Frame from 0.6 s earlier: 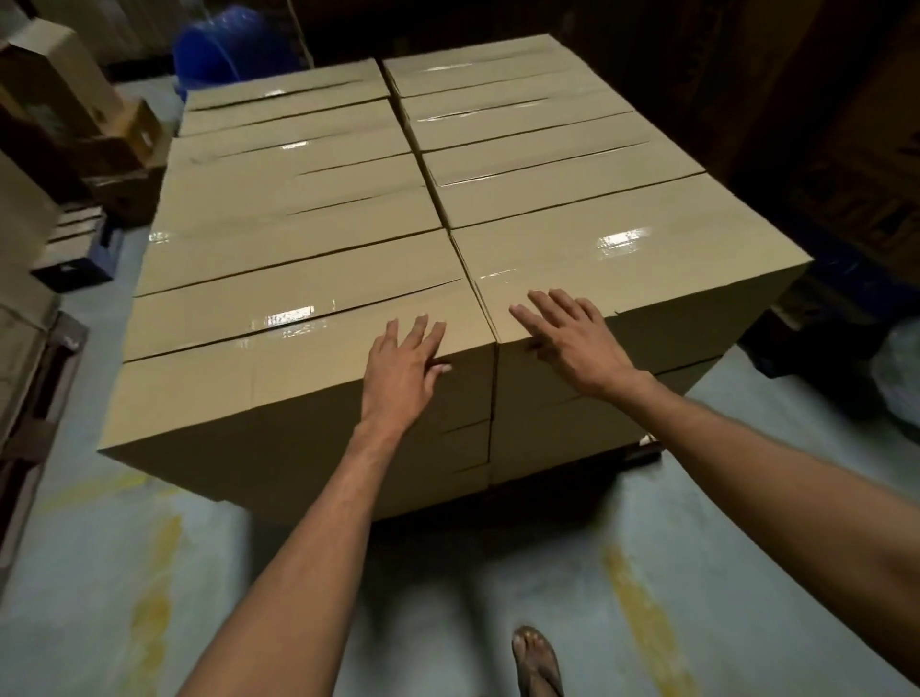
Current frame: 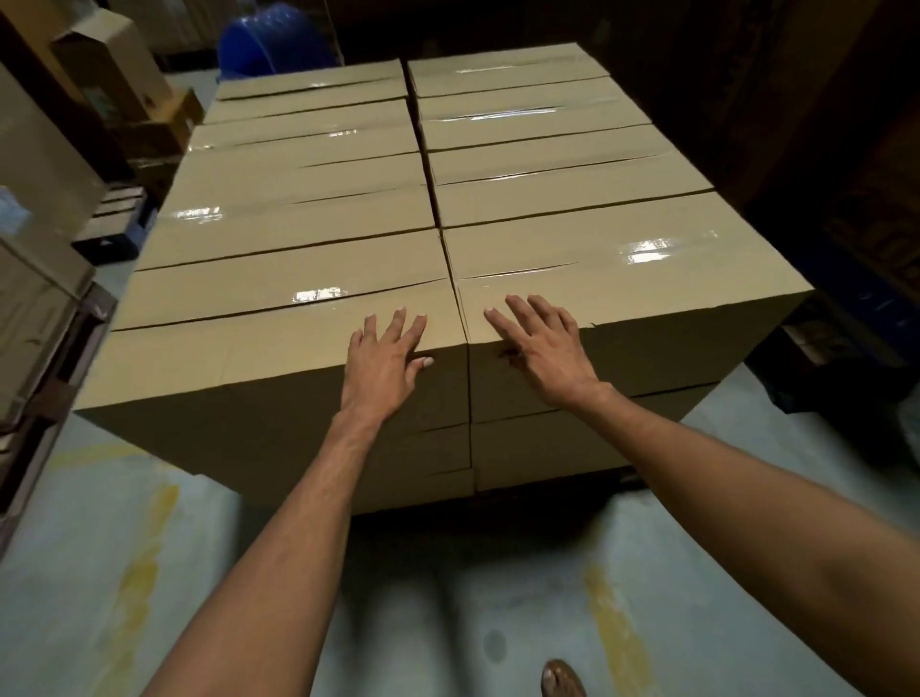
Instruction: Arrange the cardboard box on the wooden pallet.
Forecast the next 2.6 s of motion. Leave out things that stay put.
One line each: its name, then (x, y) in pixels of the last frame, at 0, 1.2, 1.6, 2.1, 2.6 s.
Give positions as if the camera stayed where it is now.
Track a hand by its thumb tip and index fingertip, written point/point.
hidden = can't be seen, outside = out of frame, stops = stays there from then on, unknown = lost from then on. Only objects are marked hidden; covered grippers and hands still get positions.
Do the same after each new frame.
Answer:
left hand: (429, 358)/(418, 314) (420, 318)/(416, 307) (424, 228)/(401, 208) (422, 220)/(404, 203) (436, 321)/(415, 292)
right hand: (514, 356)/(493, 306) (490, 313)/(496, 294) (445, 235)/(454, 211) (442, 221)/(451, 199) (493, 314)/(504, 288)

